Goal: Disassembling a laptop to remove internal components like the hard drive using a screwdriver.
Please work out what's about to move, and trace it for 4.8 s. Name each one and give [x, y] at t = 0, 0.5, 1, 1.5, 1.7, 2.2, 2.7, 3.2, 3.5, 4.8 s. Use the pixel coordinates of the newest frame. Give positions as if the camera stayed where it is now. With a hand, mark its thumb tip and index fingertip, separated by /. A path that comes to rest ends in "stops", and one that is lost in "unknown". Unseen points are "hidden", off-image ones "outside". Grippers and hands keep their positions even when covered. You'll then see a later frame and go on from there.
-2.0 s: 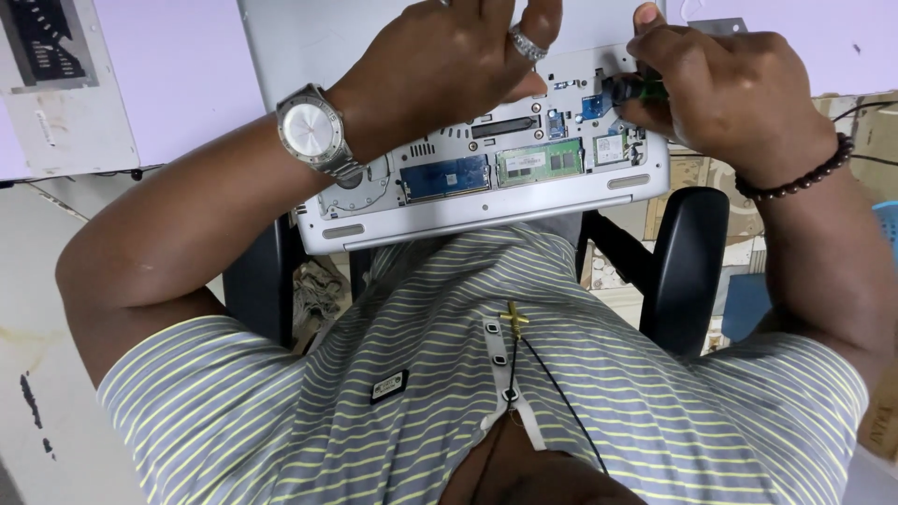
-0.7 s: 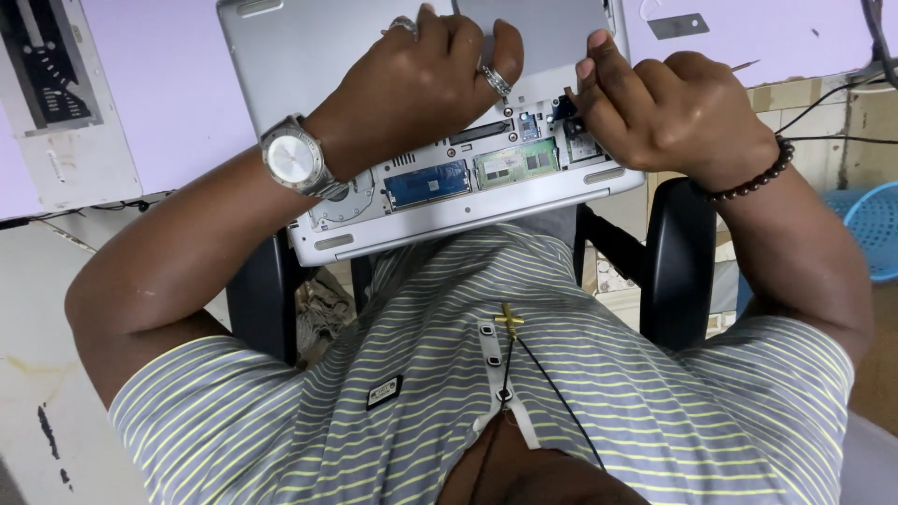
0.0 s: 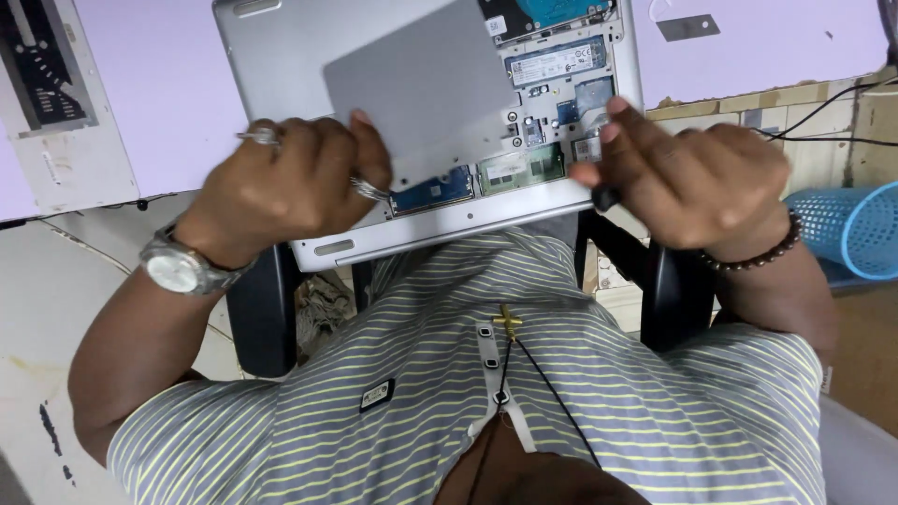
silver laptop: [432, 112] [432, 112] [432, 112] [447, 89] [453, 86] [453, 84] [445, 75] [441, 88] stops
gray drive cover plate: [418, 95] [120, 14] [147, 30] [219, 83] stops
green screwdriver: [606, 194] [631, 77] outside outside stops
left hand: [359, 128]/[363, 132] [76, 41]/[96, 35] [217, 72]/[115, 79] [277, 135]/[222, 105] [360, 176]/[310, 137] [563, 259]/[517, 205] [620, 229]/[562, 160] [628, 178]/[524, 56] [627, 174]/[524, 54] [615, 150]/[523, 96]

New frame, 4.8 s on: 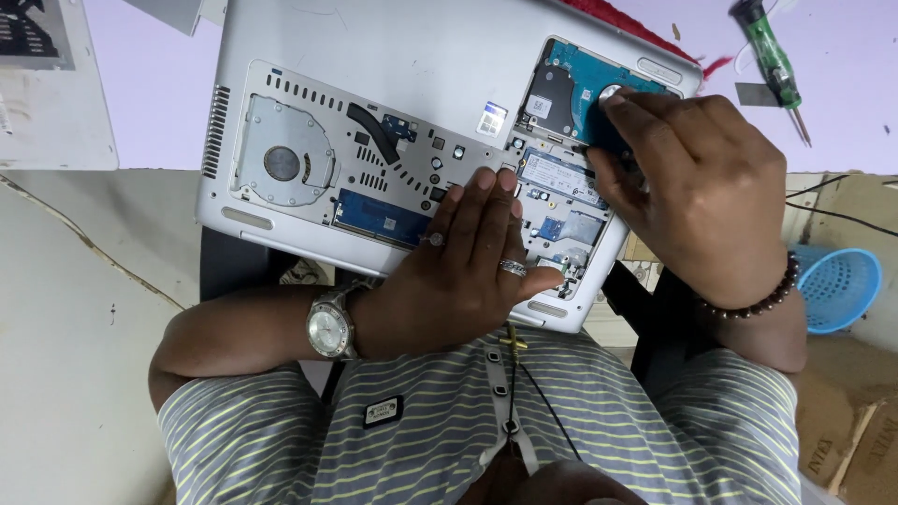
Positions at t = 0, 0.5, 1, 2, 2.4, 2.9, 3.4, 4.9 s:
left hand: [565, 286]/[516, 197] [566, 281]/[515, 202] [558, 281]/[512, 201] [535, 127]/[556, 59] [525, 285]/[560, 228] [442, 289]/[454, 236] [473, 265]/[489, 216] [795, 338]/[771, 247]
right hand: [585, 146]/[611, 101] [578, 133]/[560, 124] [597, 148]/[584, 112] [603, 149]/[613, 76] unknown

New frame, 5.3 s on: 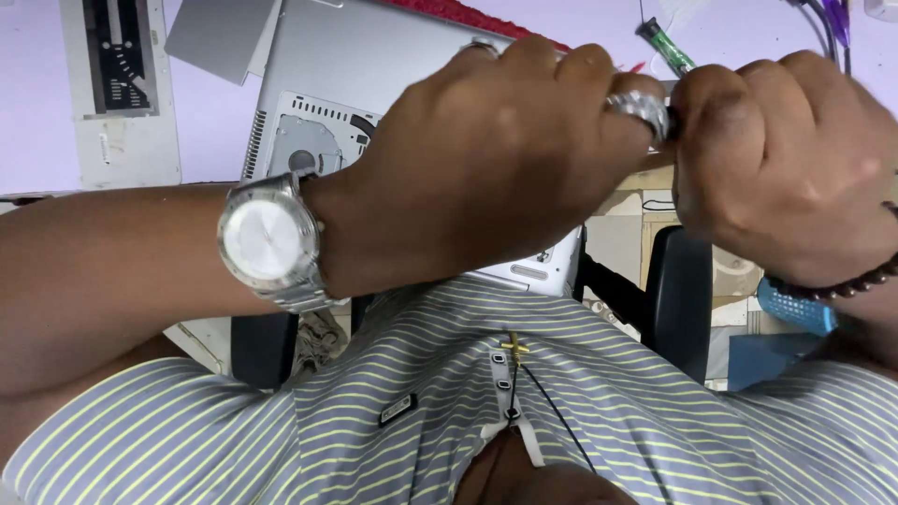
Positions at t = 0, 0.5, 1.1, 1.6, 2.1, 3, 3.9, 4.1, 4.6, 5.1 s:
black marker pen: [671, 122] [540, 131] [586, 124] [609, 89] [630, 57] [615, 63] [620, 63] [617, 62] [672, 28] [702, 91]
black marker cap: hidden [661, 73] hidden hidden hidden hidden hidden hidden hidden [519, 110]
left hand: [637, 107]/[584, 140] [568, 24]/[621, 1] [625, 17]/[641, 48] [533, 14]/[541, 55] [474, 143]/[513, 109] [482, 148]/[517, 112] [479, 151]/[516, 111] [486, 152]/[516, 110] [491, 137]/[498, 69] [518, 131]/[529, 103]
right hand: [722, 82]/[719, 101] [713, 28]/outside [625, 40]/outside [763, 47]/outside [578, 75]/[562, 78] [565, 80]/[548, 89] [564, 82]/[549, 87] [566, 79]/[550, 86] [616, 42]/[661, 18] [694, 87]/[685, 61]

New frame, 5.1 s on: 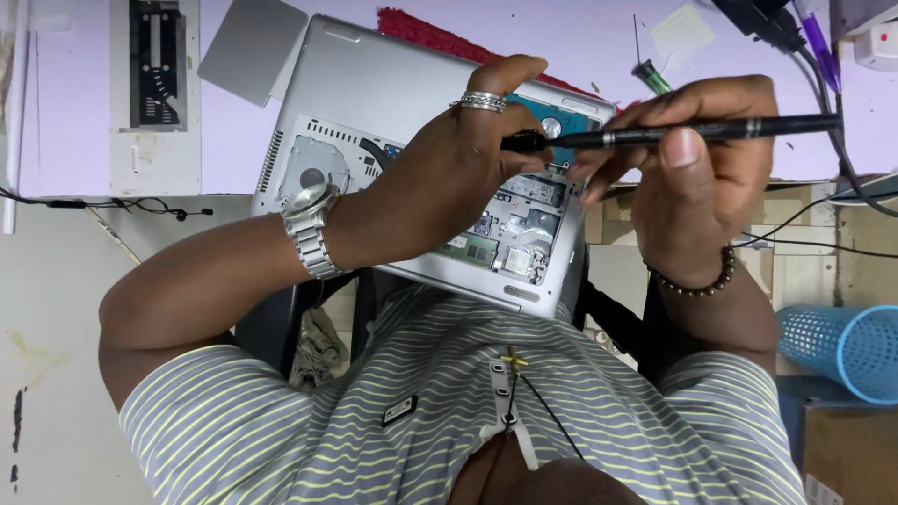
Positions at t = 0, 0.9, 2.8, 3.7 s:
black marker pen: [688, 133] [620, 132] hidden hidden
left hand: [521, 161]/[532, 136] [537, 146]/[557, 95] [491, 158]/[522, 121] [470, 149]/[533, 133]
right hand: [679, 130]/[673, 105] [588, 127]/[570, 125] unknown

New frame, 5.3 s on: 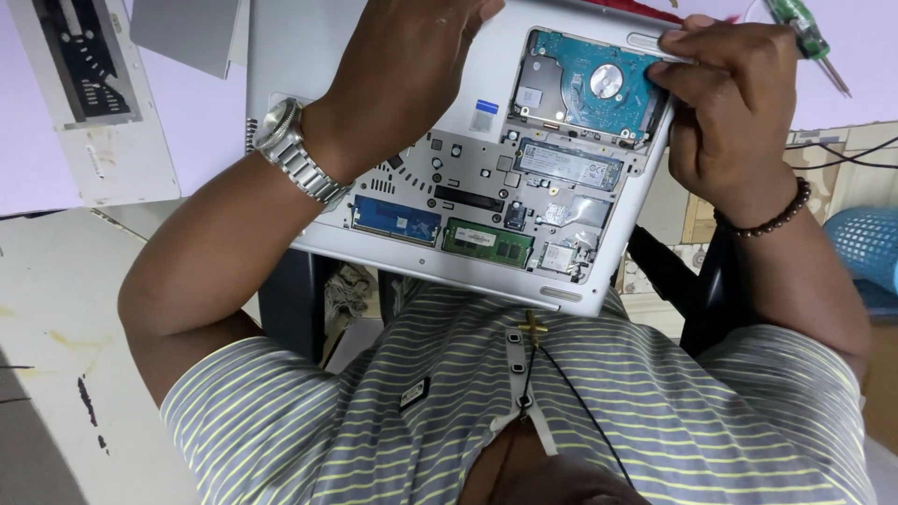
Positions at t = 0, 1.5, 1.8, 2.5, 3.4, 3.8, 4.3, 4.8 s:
silver laptop: [446, 137] hidden [498, 117] [491, 127] [503, 122] [499, 113] [470, 117] [445, 131]
gray drive cover plate: [189, 31] [189, 31] hidden hidden hidden [139, 28] [408, 197] [582, 168]
right hand: [699, 79]/[662, 69] [652, 244]/[647, 194] [577, 287]/[578, 296] [581, 317]/[601, 285] [581, 320]/[604, 274] [581, 317]/[603, 269] [570, 337]/[592, 313] [612, 216]/[611, 217]

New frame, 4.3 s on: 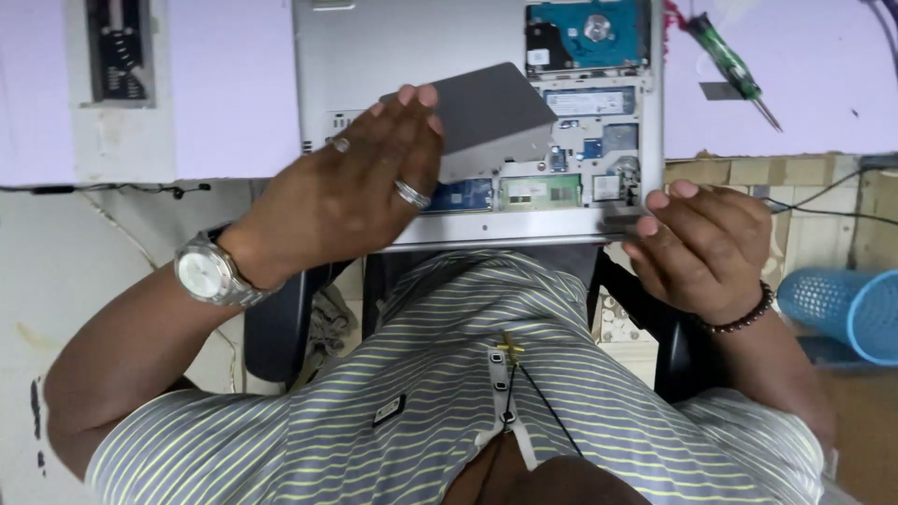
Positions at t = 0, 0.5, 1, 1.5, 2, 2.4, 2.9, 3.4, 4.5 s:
silver laptop: [480, 105] [463, 120] [463, 120] [463, 120] [463, 120] [468, 119] [473, 118] [465, 124] [463, 116]
gray drive cover plate: [474, 119] [595, 85] [588, 63] [579, 55] stops
left hand: [421, 139]/[429, 118] [552, 120]/[572, 94] [534, 142]/[516, 26] [526, 128]/[519, 35] [529, 121]/[520, 34] [515, 118]/[513, 31] [462, 79]/[524, 30] [470, 98]/[550, 69] [494, 94]/[555, 64]
right hand: [637, 250]/[650, 219] [640, 109]/[639, 110] [625, 75]/[619, 79] [615, 79]/[603, 76] [611, 88]/[605, 85] [595, 109]/[593, 98] [602, 109]/[599, 98] [725, 68]/[701, 35] [669, 76]/[649, 72]

